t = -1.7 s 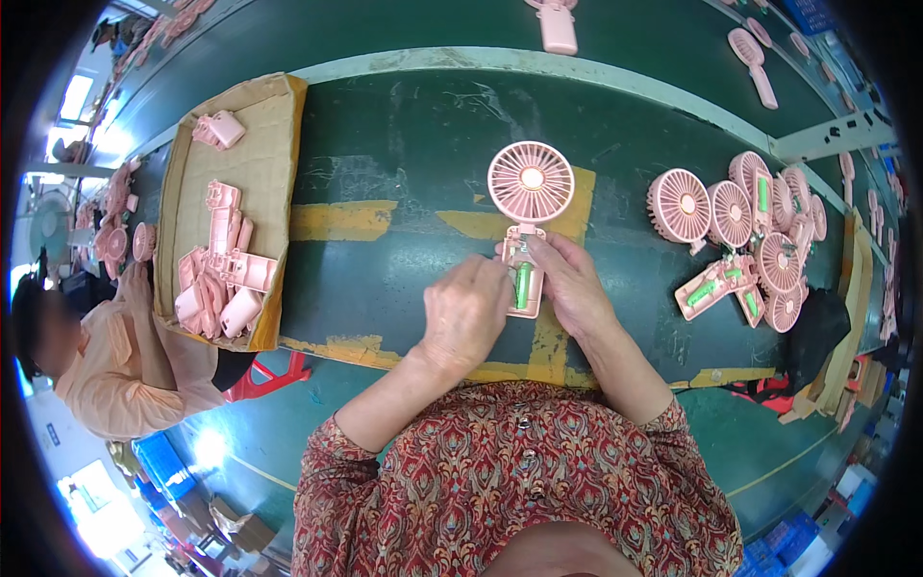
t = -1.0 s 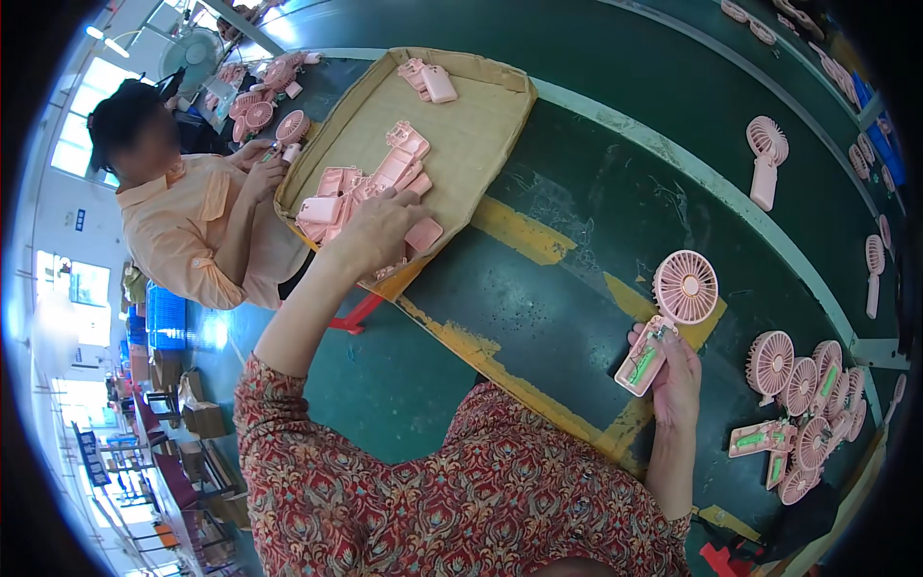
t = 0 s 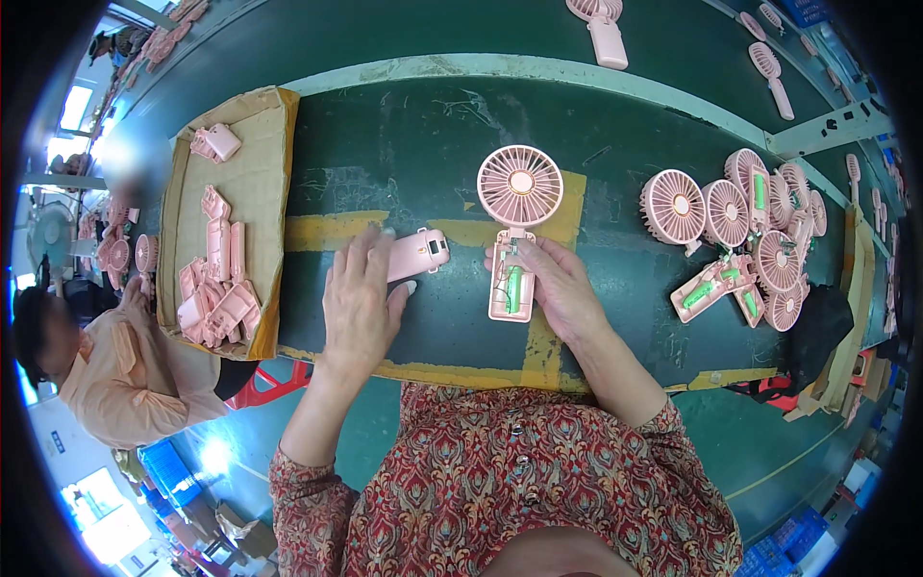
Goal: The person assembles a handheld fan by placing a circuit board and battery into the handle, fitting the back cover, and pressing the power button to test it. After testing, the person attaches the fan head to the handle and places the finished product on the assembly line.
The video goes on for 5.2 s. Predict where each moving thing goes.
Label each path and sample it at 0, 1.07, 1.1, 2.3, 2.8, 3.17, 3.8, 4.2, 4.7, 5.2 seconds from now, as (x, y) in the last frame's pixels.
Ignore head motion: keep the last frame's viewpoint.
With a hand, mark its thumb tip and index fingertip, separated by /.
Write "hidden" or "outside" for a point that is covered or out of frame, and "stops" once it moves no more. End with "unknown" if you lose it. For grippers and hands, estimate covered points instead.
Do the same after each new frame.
pink handheld fan: (516, 228) (536, 212) (536, 212) (537, 217) (555, 207) (539, 73) outside outside stops
pink handle cover: (411, 255) (522, 267) (522, 267) (510, 266) (527, 256) (512, 104) outside outside stops
pink round fan head: (674, 206) (674, 206) (674, 206) (674, 206) (674, 206) (670, 203) (612, 185) (600, 213) (534, 199) (446, 195)
pink handle with green battery: (698, 296) (698, 296) (698, 296) (698, 296) (698, 296) (698, 296) (698, 296) (686, 260) (629, 260) (591, 295)
left hand: (404, 289)/(390, 242) (510, 313)/(477, 252) (510, 313)/(477, 252) (527, 303)/(494, 294) (527, 293)/(502, 289) (459, 115)/(467, 131) (507, 47)/(489, 17) (598, 226)/(599, 189) (551, 207)/(533, 157) (434, 206)/(453, 141)
right hand: (524, 241)/(504, 240) (518, 284)/(496, 238) (518, 285)/(495, 238) (535, 269)/(521, 228) (528, 255)/(521, 222) (614, 237)/(661, 194) (604, 241)/(639, 189) (666, 271)/(699, 249) (611, 275)/(640, 235) (582, 271)/(556, 269)

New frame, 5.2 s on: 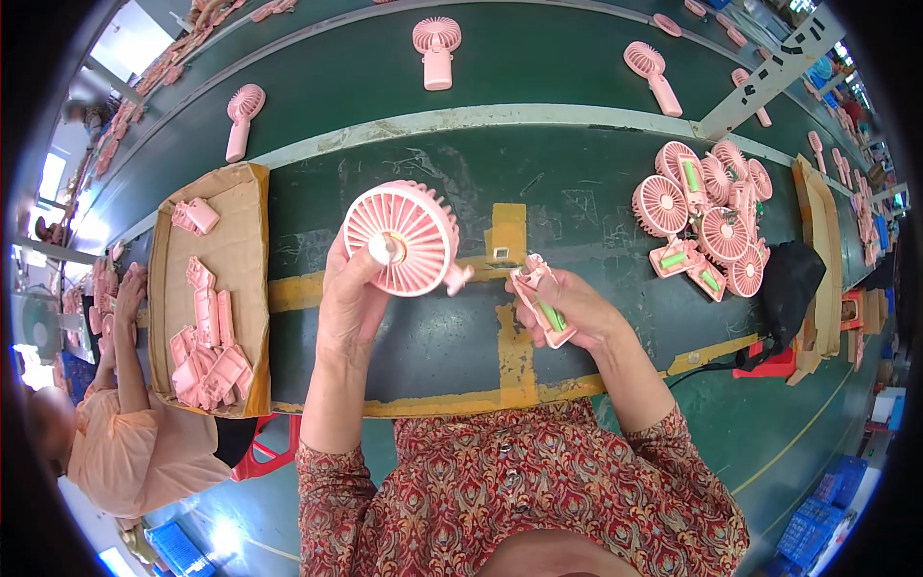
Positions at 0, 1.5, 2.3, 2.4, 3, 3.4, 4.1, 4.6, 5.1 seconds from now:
pink round fan head: (401, 238) (451, 236) stops
pink handle with green battery: (544, 303) (493, 315) (493, 309) stops
left hand: (388, 242)/(400, 191) (480, 308)/(475, 284) (456, 300)/(454, 290) (459, 300)/(457, 291) (459, 301)/(458, 292) (462, 304)/(459, 293) (464, 316)/(474, 284) (463, 303)/(465, 288) (460, 297)/(460, 287)
right hand: (532, 284)/(512, 290) (477, 291)/(469, 297) (500, 262)/(472, 280) (497, 262)/(470, 280) (491, 272)/(470, 285) (490, 274)/(469, 287) (480, 300)/(466, 288) stops

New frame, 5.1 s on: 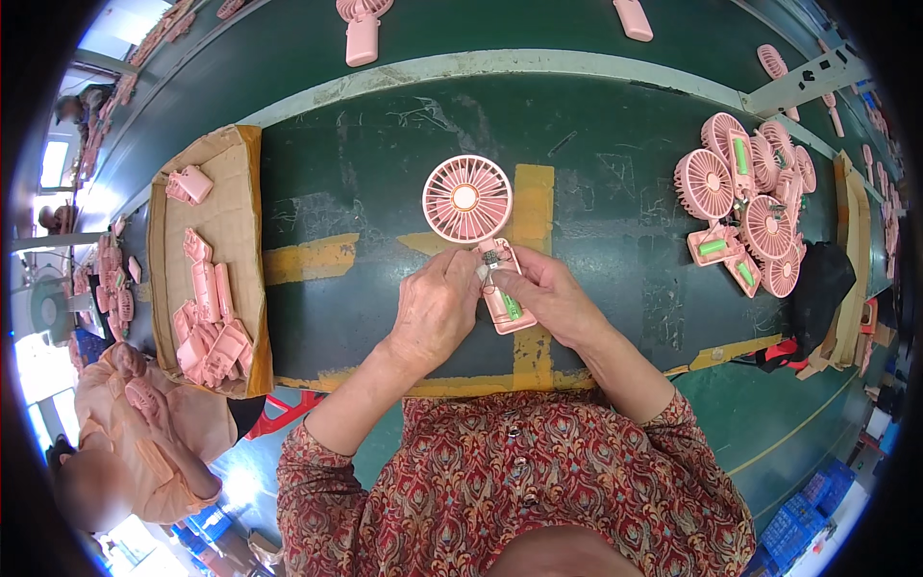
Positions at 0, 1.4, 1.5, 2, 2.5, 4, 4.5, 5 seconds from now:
pink round fan head: (467, 199) (467, 201) (465, 202) (470, 201) (487, 192) (487, 182) (487, 184) (472, 188)
pink handle with green battery: (505, 290) (512, 293) (510, 293) (500, 296) (518, 284) (498, 278) (497, 282) (487, 283)
pink handle cover: hidden hidden hidden hidden (188, 362) (404, 266) (434, 288) (478, 282)
left hand: (474, 273)/(474, 263) (476, 279)/(489, 248) (465, 282)/(475, 254) (488, 300)/(488, 285) (231, 373)/(198, 329) (421, 288)/(384, 242) (445, 317)/(417, 297) (490, 310)/(449, 263)
right hand: (494, 271)/(480, 263) (496, 253)/(484, 262) (495, 252)/(481, 264) (491, 252)/(479, 254) (510, 238)/(496, 241) (503, 231)/(484, 235) (500, 239)/(480, 239) (502, 260)/(471, 238)

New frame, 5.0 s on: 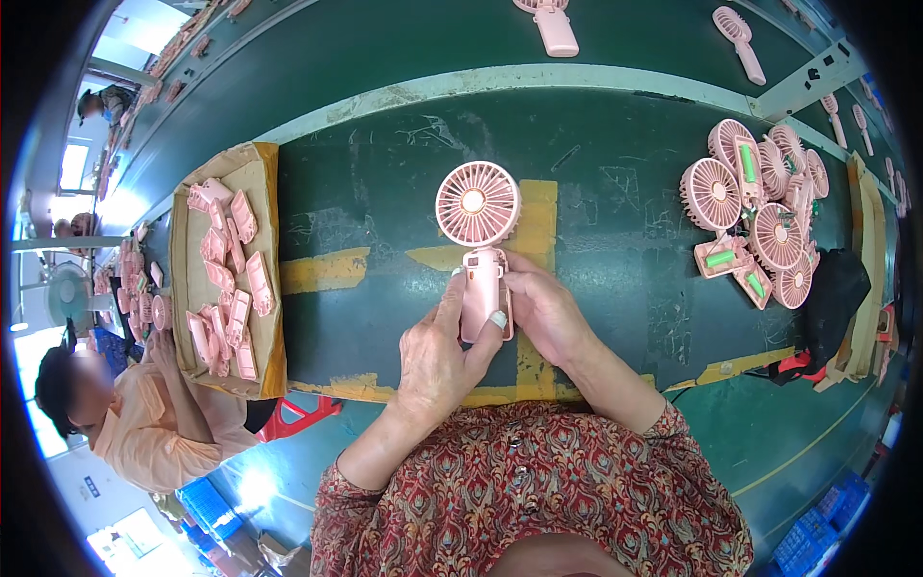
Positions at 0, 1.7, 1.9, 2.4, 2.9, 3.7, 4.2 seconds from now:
pink round fan head: (477, 203) (445, 226) (453, 223) (434, 235) (445, 228) (430, 68) (400, 1)
pink handle with green battery: (492, 296) (454, 311) (451, 311) (428, 324) (435, 318) (416, 171) (390, 34)
pink handle cover: (483, 294) (452, 309) (450, 311) (428, 324) (435, 318) (416, 171) (390, 34)
left hand: (494, 322)/(456, 276) (506, 338)/(469, 288) (500, 326)/(462, 289) (513, 344)/(490, 326) (513, 330)/(498, 320) (418, 190)/(458, 202) (403, 62)/(375, 37)
right hand: (506, 274)/(477, 252) (489, 286)/(481, 262) (499, 282)/(484, 260) (506, 304)/(495, 263) (501, 285)/(495, 261) (684, 217)/(727, 176) (701, 211)/(736, 178)

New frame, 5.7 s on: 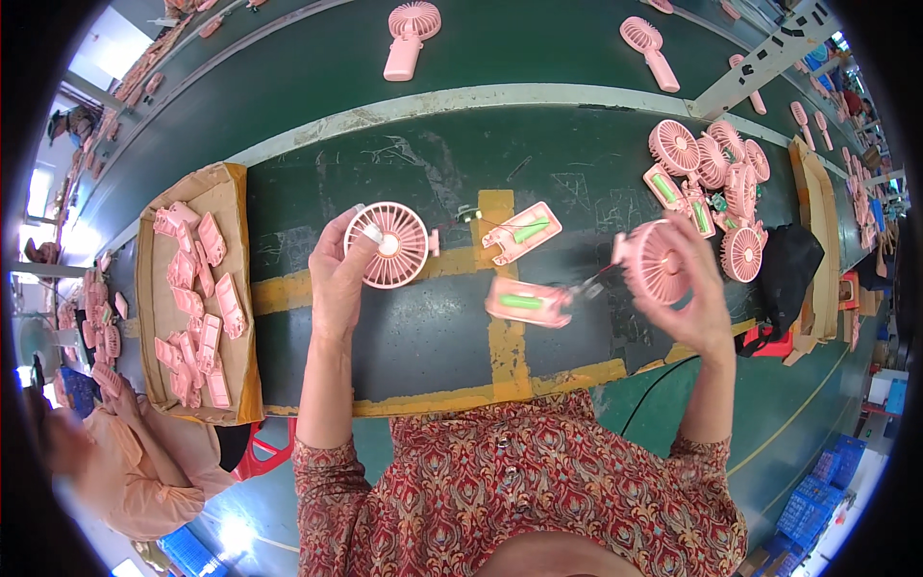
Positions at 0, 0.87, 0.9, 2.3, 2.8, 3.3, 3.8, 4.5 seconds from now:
pink round fan head: (387, 245) (374, 277) (372, 273) (434, 238) (447, 225) stops
pink handle with green battery: (522, 232) (513, 254) (516, 260) (491, 317) (488, 307) stops
pink round fan head: (659, 264) (713, 257) stops
pink handle with green battery: (528, 303) (647, 274) stops
left hand: (373, 230)/(362, 211) (384, 299)/(360, 254) (384, 295)/(358, 251) (496, 324)/(479, 288) (446, 299)/(445, 282) (446, 296)/(443, 290) (450, 296)/(447, 289) (455, 307)/(469, 277)
right hand: (646, 300)/(666, 228) (495, 256)/(508, 250) (492, 260)/(502, 262) (467, 318)/(462, 294) (471, 274)/(459, 278) (486, 255)/(462, 274) (485, 263)/(462, 281) (482, 281)/(459, 281)

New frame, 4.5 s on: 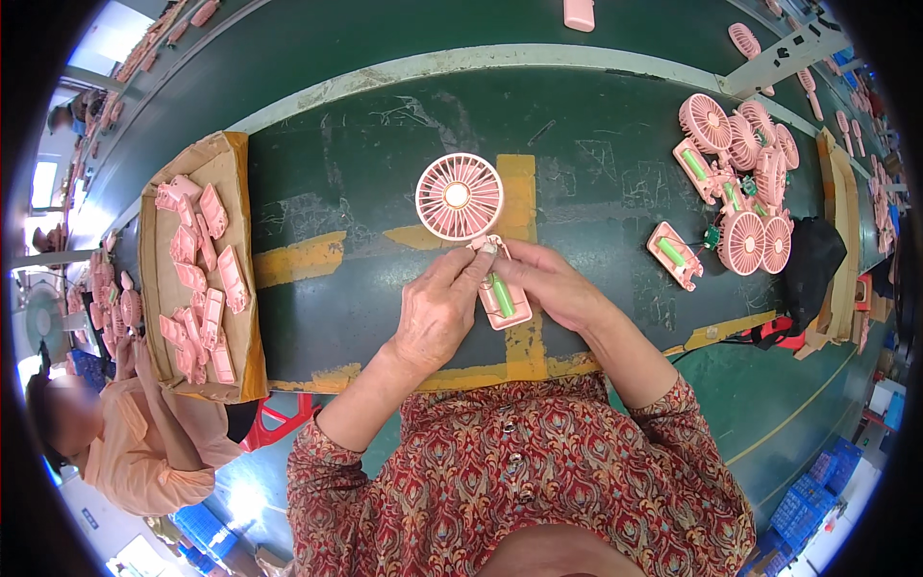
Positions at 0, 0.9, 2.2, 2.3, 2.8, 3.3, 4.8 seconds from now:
pink round fan head: (459, 196) (465, 195) (472, 184) (476, 184) (480, 185) (473, 186) (457, 194)
pink handle with green battery: (500, 286) (506, 284) (495, 277) (497, 278) (495, 280) (492, 282) (475, 285)
pink handle cover: (232, 280) (232, 280) (225, 256) (255, 238) (416, 264) (403, 270) (468, 285)
left hand: (470, 280)/(486, 248) (453, 289)/(469, 271) (216, 242)/(191, 213) (254, 239)/(228, 206) (431, 303)/(420, 273) (477, 279)/(475, 267) (482, 317)/(440, 269)
right hand: (500, 252)/(475, 251) (495, 239)/(475, 252) (491, 238)/(474, 239) (493, 238)/(475, 238) (495, 240)/(475, 240) (489, 263)/(474, 241) (490, 291)/(459, 237)

